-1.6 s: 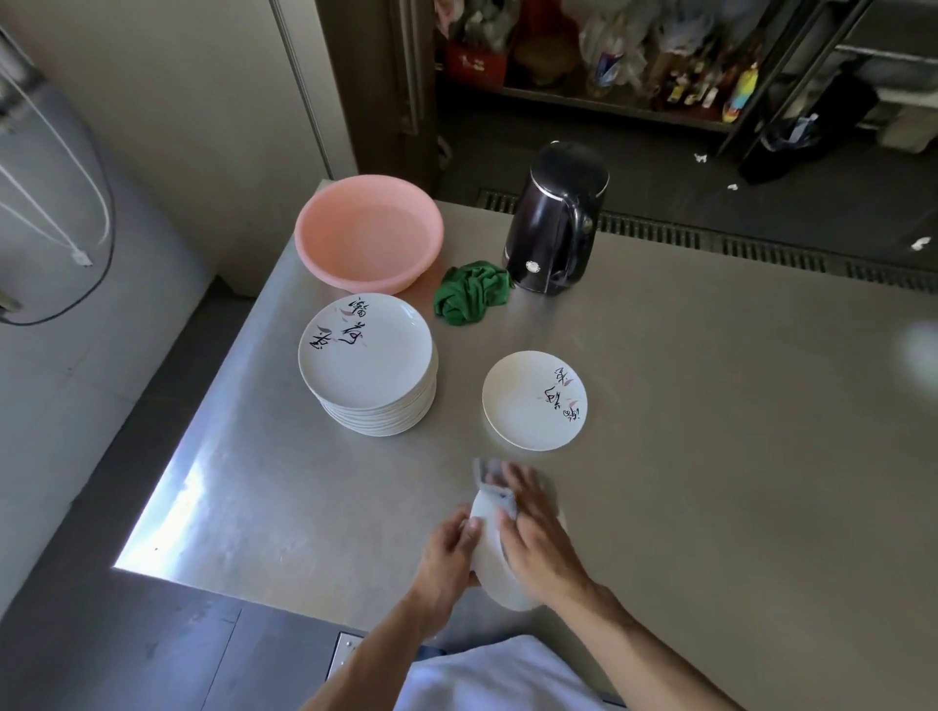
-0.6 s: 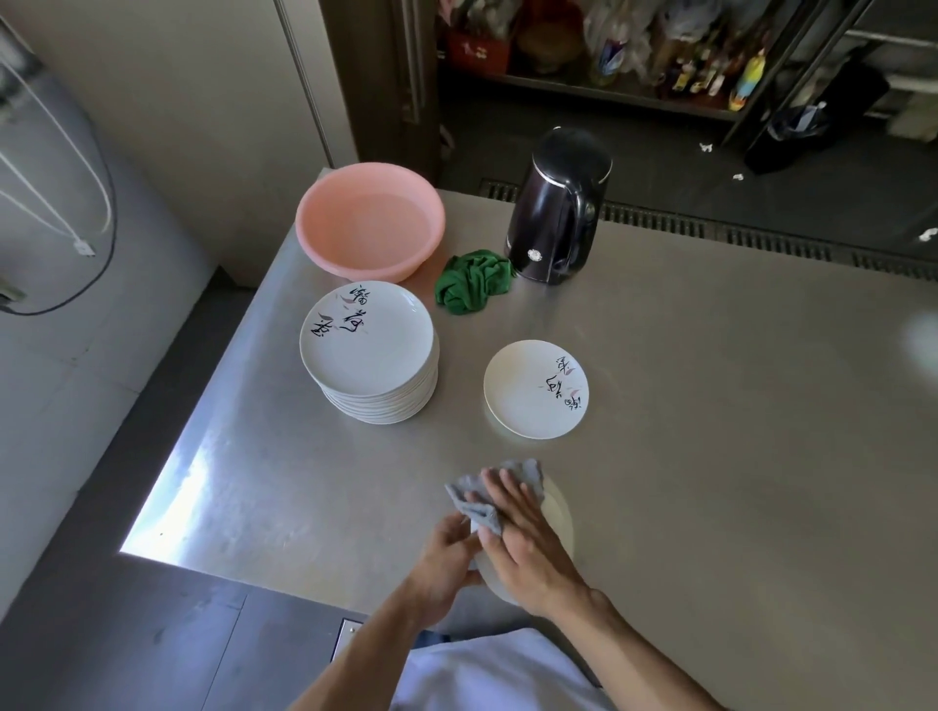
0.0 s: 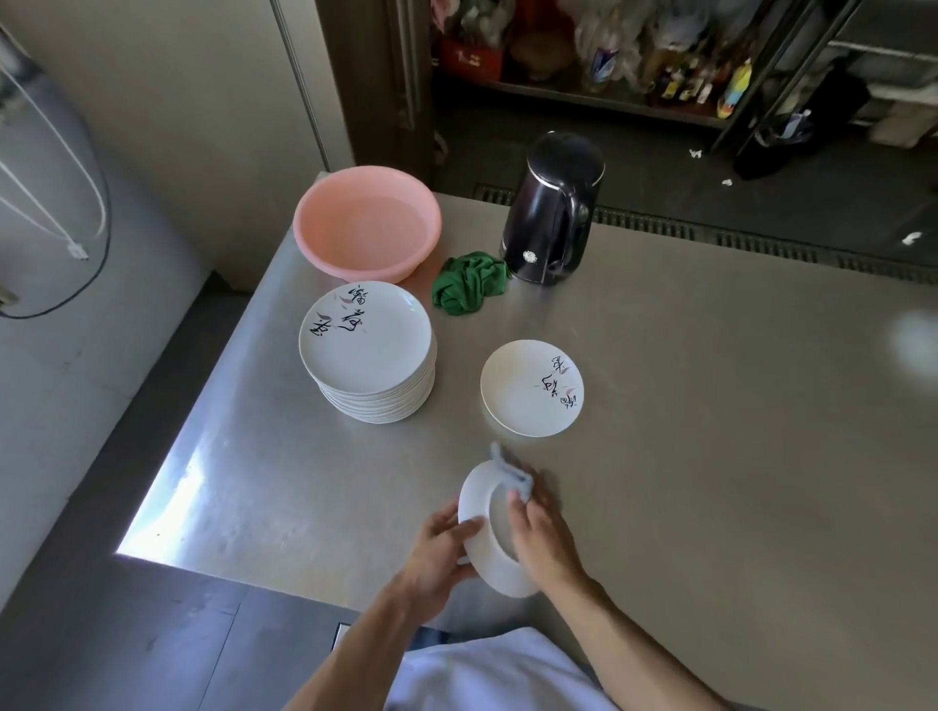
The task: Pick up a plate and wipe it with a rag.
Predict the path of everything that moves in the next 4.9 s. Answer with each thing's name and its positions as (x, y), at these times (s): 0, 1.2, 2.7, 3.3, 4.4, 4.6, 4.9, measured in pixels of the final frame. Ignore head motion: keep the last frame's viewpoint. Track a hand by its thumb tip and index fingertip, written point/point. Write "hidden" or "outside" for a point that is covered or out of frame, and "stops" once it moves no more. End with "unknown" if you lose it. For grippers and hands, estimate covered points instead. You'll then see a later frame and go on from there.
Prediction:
gray rag: (513, 474) (500, 478) (456, 493) (476, 498) (508, 474) (537, 428) (573, 422)
white plate with calligraphy: (501, 529) (498, 533) (504, 515) (466, 483) (499, 465) (525, 461) (518, 405)
left hand: (485, 522)/(494, 499) (491, 530)/(496, 512) (483, 534)/(486, 519) (453, 487)/(454, 474) (441, 462)/(464, 460) (466, 449)/(492, 448) (469, 410)/(486, 404)
right hand: (513, 490)/(509, 457) (511, 495)/(504, 461) (460, 524)/(448, 486) (470, 544)/(476, 492) (508, 511)/(496, 474) (517, 461)/(519, 417) (591, 443)/(580, 425)

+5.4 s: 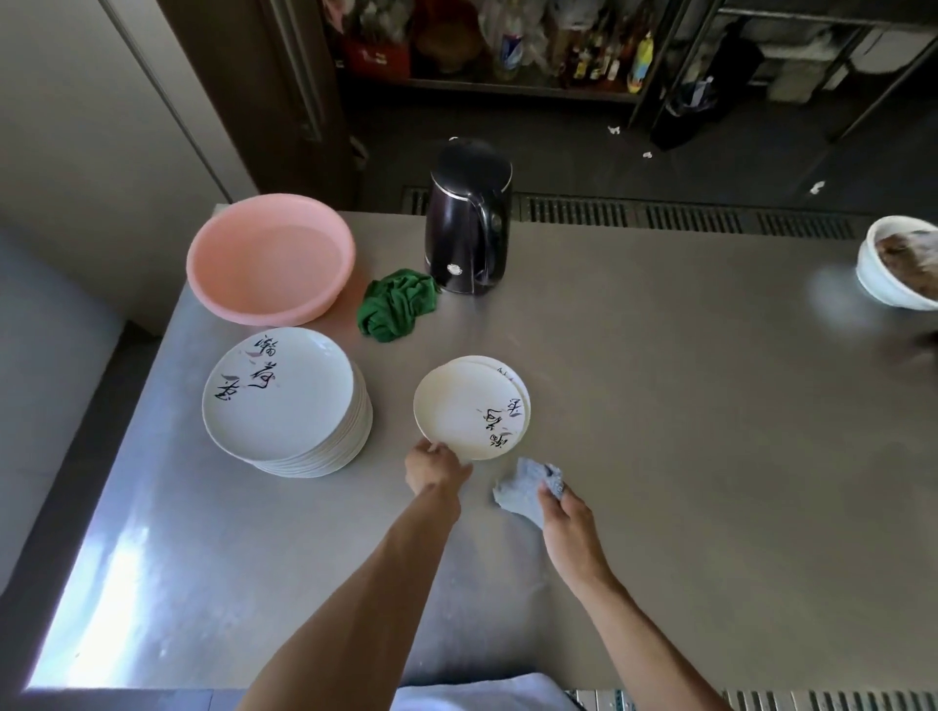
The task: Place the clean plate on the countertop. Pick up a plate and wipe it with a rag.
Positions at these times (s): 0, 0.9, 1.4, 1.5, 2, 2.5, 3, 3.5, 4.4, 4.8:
gray rag: (526, 491) (383, 394) (357, 407) (359, 408) (411, 355) (480, 502) (485, 509) (496, 507) (486, 511) (470, 536)
white plate with calligraphy: (278, 393) (278, 393) (268, 398) (271, 396) (320, 382) (479, 531) (473, 550) (471, 551) (470, 568) (485, 574)
left hand: (443, 456)/(446, 435) (274, 386)/(246, 357) (199, 417)/(226, 408) (205, 415)/(217, 401) (246, 394)/(250, 360) (417, 518)/(441, 487) (415, 541)/(436, 511) (410, 550)/(435, 515) (410, 572)/(431, 533) (431, 573)/(435, 533)
right hand: (540, 487)/(524, 482) (390, 373)/(391, 369) (350, 386)/(354, 388) (351, 384)/(356, 389) (400, 370)/(397, 361) (465, 547)/(455, 495) (460, 542)/(463, 493) (473, 531)/(476, 491) (462, 538)/(472, 498) (449, 566)/(441, 530)

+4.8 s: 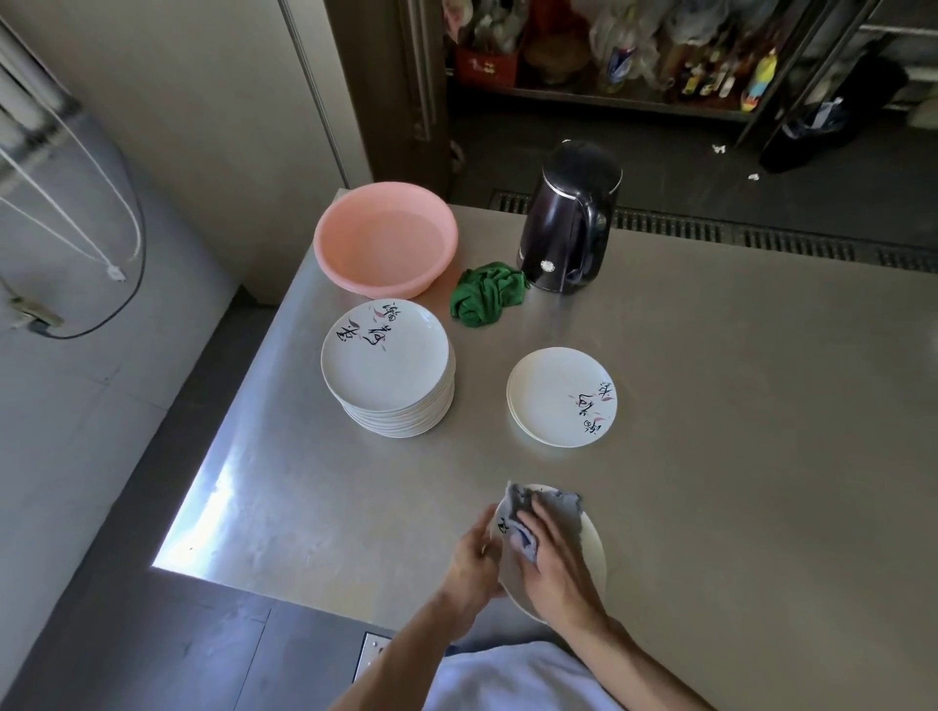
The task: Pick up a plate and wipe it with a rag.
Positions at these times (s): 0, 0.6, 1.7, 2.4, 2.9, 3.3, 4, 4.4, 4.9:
gray rag: (536, 516) (549, 515) (511, 518) (505, 516) (554, 513) (557, 511) (561, 510) (567, 509) (508, 512)
white plate with calligraphy: (548, 553) (542, 555) (544, 555) (532, 549) (528, 547) (534, 550) (537, 543) (545, 547) (531, 553)
left hand: (498, 541)/(504, 506) (486, 546)/(496, 514) (511, 551)/(503, 544) (514, 547)/(500, 546) (488, 560)/(502, 522) (494, 550)/(490, 529) (490, 548)/(485, 540) (504, 556)/(525, 522) (496, 536)/(483, 541)
right hand: (513, 540)/(509, 505) (523, 533)/(531, 500) (507, 540)/(508, 507) (497, 536)/(494, 513) (529, 524)/(538, 498) (530, 523)/(539, 500) (535, 523)/(547, 498) (538, 517)/(546, 494) (500, 526)/(507, 494)

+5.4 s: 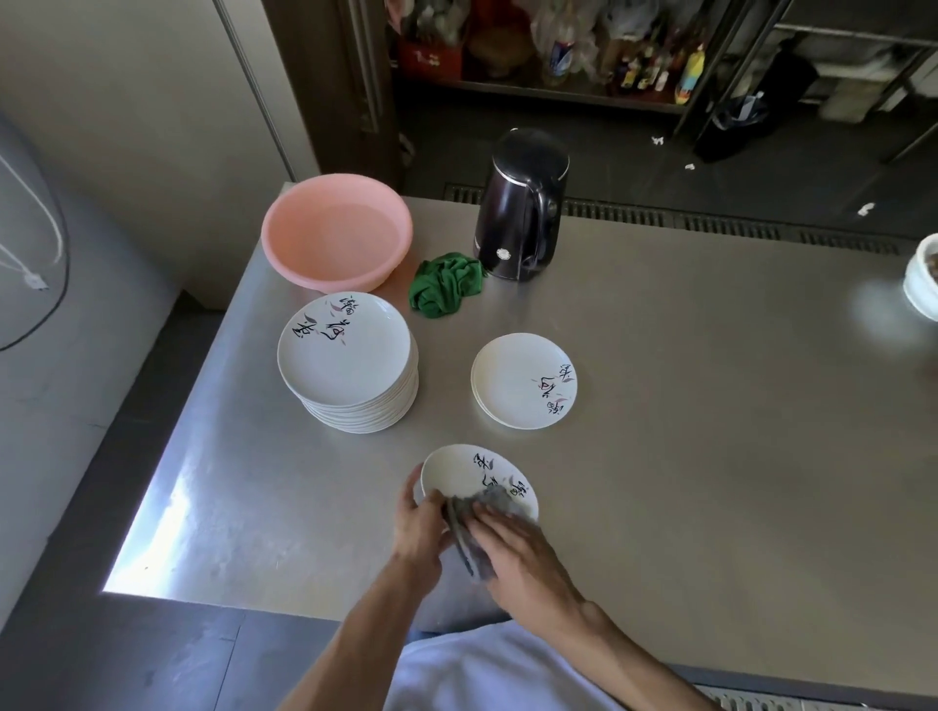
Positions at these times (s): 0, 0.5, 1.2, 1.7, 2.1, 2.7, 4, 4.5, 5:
gray rag: (481, 523) (559, 467) (486, 505) (506, 502) (478, 474) (525, 465) (512, 473) (518, 466) (476, 480)
white plate with calligraphy: (479, 497) (492, 496) (487, 515) (491, 519) (494, 526) (483, 502) (496, 529) (485, 498) (498, 528)
left hand: (439, 498)/(433, 465) (435, 485)/(457, 495) (452, 501)/(464, 500) (455, 499)/(472, 492) (474, 504)/(490, 495) (458, 505)/(467, 505) (475, 526)/(478, 502) (478, 518)/(467, 510) (483, 518)/(491, 504)
right hand: (481, 561)/(463, 514) (538, 470)/(529, 459) (485, 540)/(482, 494) (501, 529)/(503, 483) (483, 490)/(473, 456) (519, 468)/(517, 460) (507, 481)/(507, 447) (509, 473)/(512, 447) (472, 507)/(466, 461)

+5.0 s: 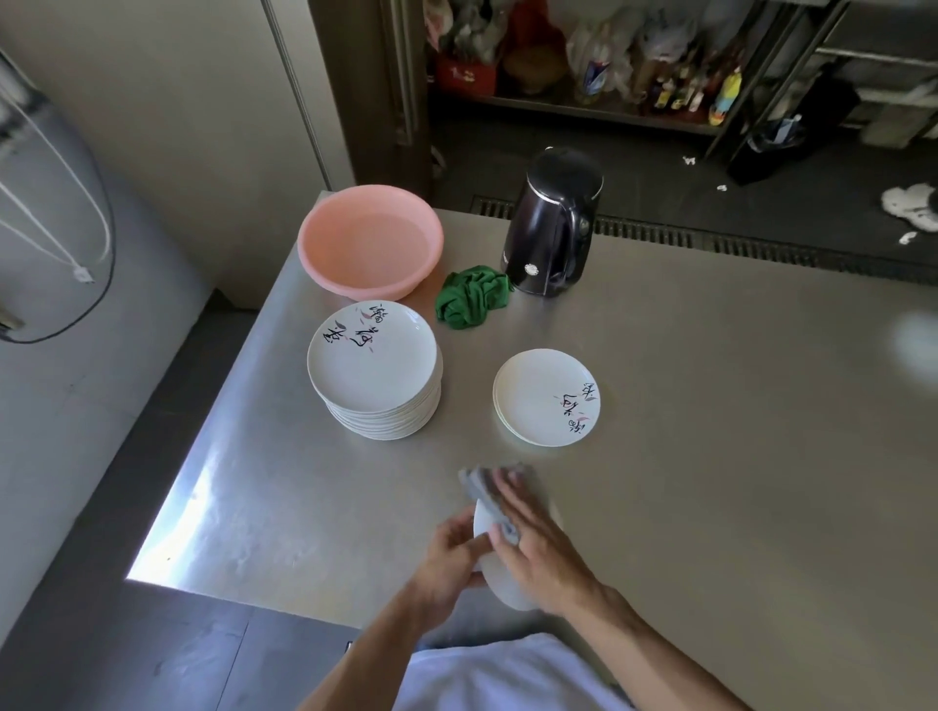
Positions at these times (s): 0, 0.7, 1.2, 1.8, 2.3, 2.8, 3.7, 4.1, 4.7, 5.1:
gray rag: (495, 495) (545, 489) (505, 485) (524, 479) (529, 479) (536, 478) (498, 487) (490, 497) (533, 492) (505, 505)
white plate with calligraphy: (516, 545) (514, 543) (501, 524) (511, 525) (520, 540) (512, 529) (504, 538) (515, 549) (503, 539) (481, 489)
left hand: (501, 534)/(510, 521) (489, 531)/(496, 517) (491, 524)/(492, 510) (499, 538)/(503, 526) (492, 543)/(499, 527) (497, 534)/(495, 521) (492, 524)/(496, 507) (498, 533)/(494, 509) (481, 529)/(480, 513) (462, 482)/(476, 481)
right hand: (491, 523)/(487, 475) (534, 491)/(544, 464) (507, 495)/(500, 458) (523, 487)/(519, 448) (526, 486)/(526, 465) (526, 482)/(522, 455) (496, 502)/(488, 462) (489, 523)/(483, 480) (524, 495)/(531, 464) (517, 516)/(509, 484)

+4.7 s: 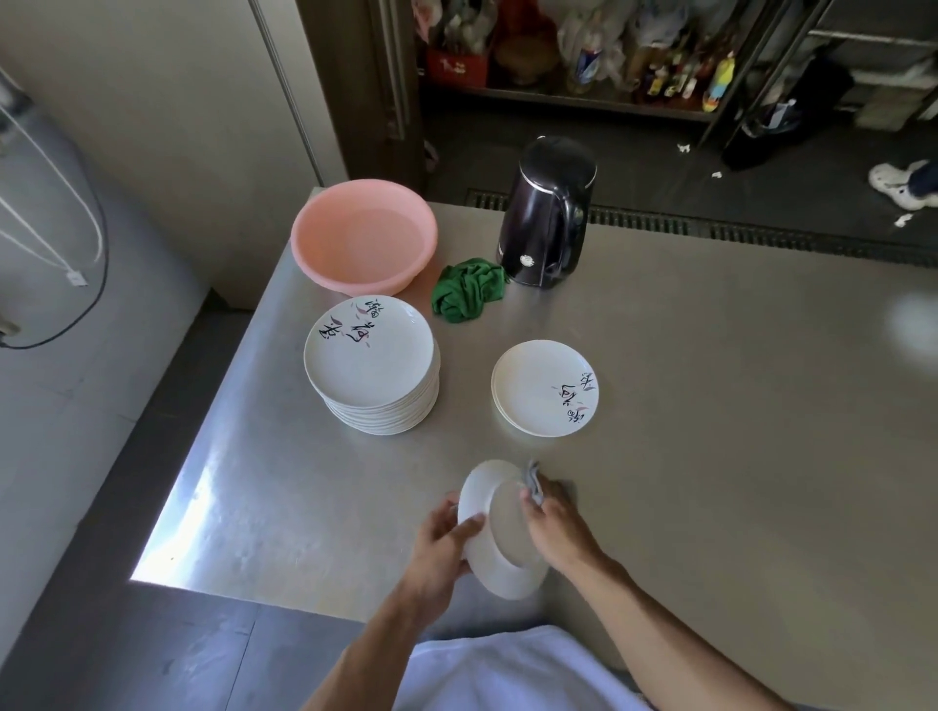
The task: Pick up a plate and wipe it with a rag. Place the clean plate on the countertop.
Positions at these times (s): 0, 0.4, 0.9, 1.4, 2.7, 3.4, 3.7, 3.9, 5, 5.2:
gray rag: (533, 482) (505, 495) (577, 473) (524, 495) (566, 510) (557, 500) (507, 430) (472, 376) (438, 372) (469, 362)
white plate with calligraphy: (504, 529) (481, 480) (520, 506) (509, 485) (527, 391) (555, 383) stops
white plate with calligraphy: (369, 350) (369, 350) (369, 350) (369, 350) (369, 350) (369, 350) (369, 350) (369, 350) (374, 352) (400, 351)
left hand: (482, 520)/(481, 505) (462, 474)/(476, 473) (465, 491)/(487, 493) (454, 477)/(486, 488) (503, 424)/(513, 425) (547, 426)/(552, 425) (483, 367)/(497, 360) (346, 348)/(356, 329) (309, 366)/(306, 357) (331, 375)/(333, 341)
right hand: (525, 486)/(531, 455) (517, 506)/(509, 474) (568, 481)/(573, 457) (500, 532)/(491, 491) (576, 494)/(559, 500) (570, 473)/(551, 476) (528, 402)/(512, 401) (484, 338)/(476, 343) (447, 335)/(437, 338) (479, 327)/(466, 329)

